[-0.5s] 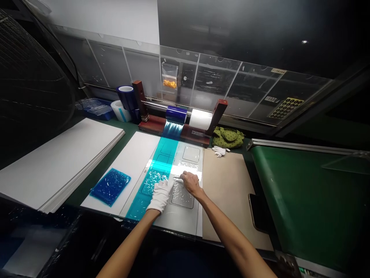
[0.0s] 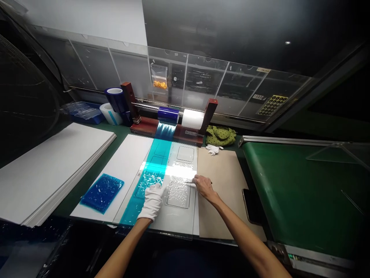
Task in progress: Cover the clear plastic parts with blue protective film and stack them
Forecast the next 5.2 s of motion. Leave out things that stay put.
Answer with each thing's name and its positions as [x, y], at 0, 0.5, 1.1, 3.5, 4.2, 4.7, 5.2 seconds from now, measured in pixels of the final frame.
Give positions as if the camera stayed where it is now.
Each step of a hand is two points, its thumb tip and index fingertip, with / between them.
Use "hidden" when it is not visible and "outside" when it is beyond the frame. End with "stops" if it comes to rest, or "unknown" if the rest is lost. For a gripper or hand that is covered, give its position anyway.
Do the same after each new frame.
silver utility knife: [193, 182] [204, 203] [195, 209] [194, 180] [174, 190] [145, 199] [136, 198]
right hand: [197, 181]/[195, 186] [209, 204]/[206, 203] [197, 211]/[196, 212] [197, 180]/[195, 182] [179, 191]/[171, 185] [146, 199]/[138, 199] [137, 198]/[133, 200]

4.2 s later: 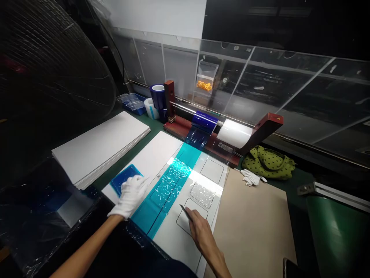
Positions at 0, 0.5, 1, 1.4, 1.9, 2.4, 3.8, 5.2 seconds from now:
silver utility knife: [187, 215] [156, 208] [150, 202] [166, 218] [178, 233] [165, 224] [171, 183] [186, 206]
blue film offcut: hidden [146, 220] [146, 220] [143, 221] [141, 225] [117, 199] hidden hidden
left hand: [150, 182]/[149, 177] [141, 214]/[144, 201] [138, 215]/[142, 201] [120, 222]/[124, 227] [123, 228]/[128, 226] [105, 184]/[109, 182] [157, 187]/[161, 179] [161, 200]/[159, 180]
right hand: [193, 220]/[185, 206] [157, 210]/[151, 203] [149, 204]/[146, 202] [166, 219]/[161, 215] [186, 241]/[174, 228] [170, 230]/[162, 216] [174, 187]/[168, 181] [189, 212]/[186, 202]

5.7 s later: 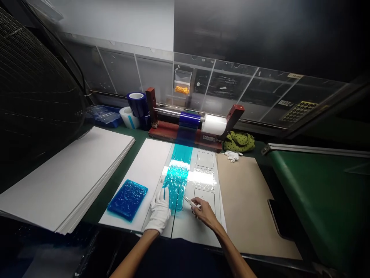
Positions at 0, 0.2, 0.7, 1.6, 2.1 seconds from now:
silver utility knife: [192, 204] [199, 206] [190, 223] [181, 228] [194, 217]
clear plastic part: [173, 194] [173, 202] [169, 220] [127, 199] [127, 200]
left hand: [167, 208]/[166, 189] [161, 213]/[168, 195] [160, 231]/[145, 209] [121, 191]/[122, 190] [117, 190]/[108, 184]
right hand: [194, 208]/[191, 204] [193, 211]/[196, 213] [178, 223]/[187, 224] [170, 225]/[178, 227] [193, 210]/[192, 210]

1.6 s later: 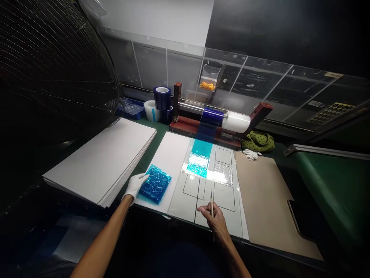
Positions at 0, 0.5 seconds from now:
silver utility knife: [212, 211] [220, 205]
left hand: [150, 175]/[149, 175] [148, 174]/[138, 169]
right hand: [203, 208]/[208, 211] [220, 198]/[217, 199]

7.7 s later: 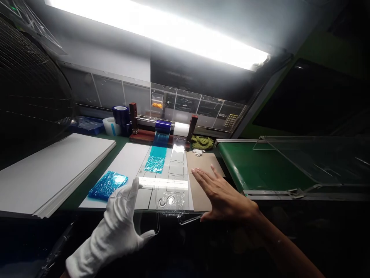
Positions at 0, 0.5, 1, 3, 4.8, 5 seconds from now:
silver utility knife: [214, 171] [214, 171] hidden [196, 173] [196, 244] [203, 217]
clear plastic part: [143, 210] [153, 217] [153, 205] [176, 169] [178, 237] [173, 222]
clear plastic part with sprue: [195, 201] [188, 213] [190, 200] [195, 164] stops
left hand: [152, 224]/[135, 181] [166, 244]/[151, 187] unknown
right hand: [201, 223]/[192, 171] [197, 238]/[188, 182] [198, 221]/[187, 176] [197, 171]/[195, 173] outside/[191, 254] [192, 218]/[201, 223]

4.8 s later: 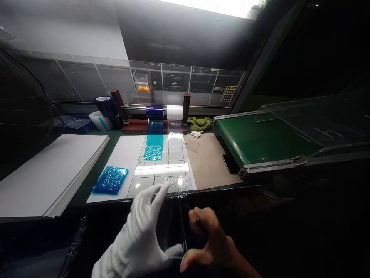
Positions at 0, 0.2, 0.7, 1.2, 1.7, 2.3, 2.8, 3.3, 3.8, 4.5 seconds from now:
silver utility knife: [198, 222] [205, 196] [203, 166] [212, 172] stops
clear plastic part: [171, 226] [166, 213] [157, 204] [172, 186] [176, 166] stops
clear plastic part with sprue: [194, 145] [194, 145] [194, 145] [194, 145] [194, 145] [194, 145] [194, 145] [190, 141] [191, 146] [187, 196]
left hand: [180, 242]/[166, 184] [172, 224]/[157, 179] [136, 192]/[171, 189] [158, 174]/[185, 174] [148, 194]/[161, 196] [148, 202]/[159, 200] [148, 196]/[159, 194] [149, 189]/[158, 189] [151, 184]/[157, 182] [185, 201]/[159, 174]
right hand: outside/[191, 235] [190, 201]/[200, 204] [202, 169]/[200, 160] [175, 208]/[171, 169] [179, 173]/[175, 153] [176, 173]/[172, 155] [176, 175]/[172, 157] [186, 141]/[188, 138] [191, 136]/[189, 139] [193, 165]/[193, 167]

